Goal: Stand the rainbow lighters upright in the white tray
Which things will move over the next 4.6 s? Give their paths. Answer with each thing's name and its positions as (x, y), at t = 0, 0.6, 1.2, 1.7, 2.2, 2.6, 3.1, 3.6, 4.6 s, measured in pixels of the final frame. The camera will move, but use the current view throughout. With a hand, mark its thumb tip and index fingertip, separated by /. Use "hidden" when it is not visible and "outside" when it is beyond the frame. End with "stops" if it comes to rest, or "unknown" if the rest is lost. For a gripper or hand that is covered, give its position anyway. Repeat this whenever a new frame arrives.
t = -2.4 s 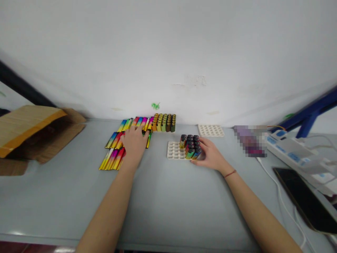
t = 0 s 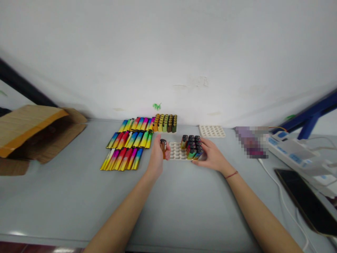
silver-gold lighter: (164, 148) (165, 146) (160, 146) (160, 146) (160, 147) (171, 142) (181, 148) stops
left hand: (161, 132)/(168, 149) (162, 137)/(167, 149) (159, 139)/(163, 147) (158, 139)/(163, 146) (152, 135)/(162, 142) (173, 140)/(173, 136) (183, 148)/(185, 143) (183, 149)/(186, 143) unknown

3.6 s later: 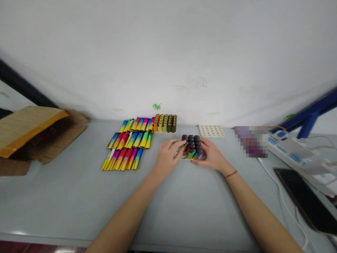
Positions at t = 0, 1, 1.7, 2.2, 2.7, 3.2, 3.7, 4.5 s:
silver-gold lighter: (107, 160) hidden (120, 157) (147, 142) (166, 148) (164, 149) (164, 150) (173, 145)
magenta rainbow lighter: (113, 160) hidden (126, 160) stops
red rainbow lighter: (120, 160) hidden (133, 160) stops
red rainbow lighter: (126, 160) hidden (139, 160) stops
magenta rainbow lighter: (132, 159) hidden (145, 160) stops
blue rainbow lighter: (137, 159) hidden (149, 161) stops

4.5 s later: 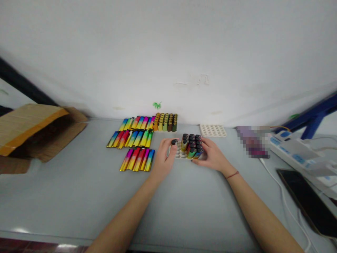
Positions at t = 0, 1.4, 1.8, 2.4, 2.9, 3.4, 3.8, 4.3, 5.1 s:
silver-gold lighter: (174, 144) (185, 149) stops
magenta rainbow lighter: (126, 160) (126, 160) (126, 160) (126, 160) (126, 156) (157, 143) (169, 147) (169, 150) (166, 149)
left hand: (175, 145)/(178, 141) (183, 151)/(185, 146) (182, 151)/(184, 142) (130, 153)/(127, 157) (132, 151)/(128, 151) (156, 132)/(158, 138) (164, 133)/(170, 153) (167, 141)/(170, 156) (164, 140)/(167, 154)

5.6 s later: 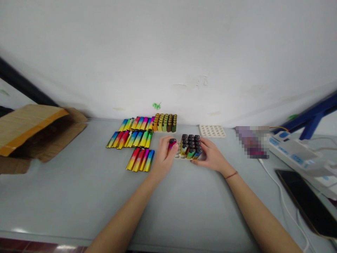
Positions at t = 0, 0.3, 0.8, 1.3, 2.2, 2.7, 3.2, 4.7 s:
magenta rainbow lighter: (172, 145) (178, 148) (182, 152) (184, 153) stops
red rainbow lighter: (133, 159) (133, 159) (133, 159) (133, 159) (133, 160) (134, 149) (158, 148) (165, 153)
left hand: (176, 144)/(176, 142) (182, 149)/(181, 145) (186, 157)/(185, 150) (184, 154)/(185, 151) (142, 151)/(135, 152) (138, 140)/(134, 142) (158, 134)/(159, 142) (162, 145)/(166, 153)

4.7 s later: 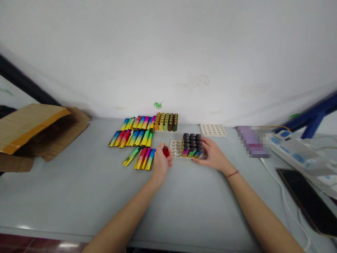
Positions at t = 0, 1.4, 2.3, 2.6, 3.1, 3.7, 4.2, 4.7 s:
red rainbow lighter: (166, 152) (172, 139) (178, 141) (179, 141) stops
green rainbow lighter: (131, 157) (131, 157) (131, 157) (131, 157) (131, 157) (132, 156) (128, 140) (165, 142)
left hand: (163, 144)/(167, 152) (173, 137)/(171, 134) (176, 141)/(178, 134) (174, 143)/(179, 133) (162, 141)/(165, 137) (138, 155)/(134, 152) (128, 140)/(130, 143) (160, 128)/(166, 141)

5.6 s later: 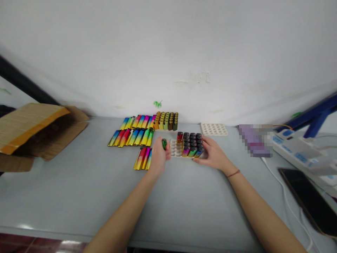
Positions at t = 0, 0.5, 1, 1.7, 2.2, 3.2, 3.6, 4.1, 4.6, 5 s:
green rainbow lighter: (164, 144) (165, 144) (165, 142) (175, 142) (178, 142) stops
red rainbow lighter: (140, 158) (140, 158) (140, 158) (140, 158) (140, 158) (140, 158) (141, 156) (139, 137) (165, 144) (164, 149)
left hand: (162, 136)/(165, 150) (163, 136)/(165, 150) (165, 135)/(167, 141) (177, 142)/(178, 137) (177, 143)/(178, 137) (147, 151)/(139, 153) (146, 153)/(141, 152) (148, 136)/(143, 129) (167, 134)/(169, 138) (162, 134)/(165, 154)

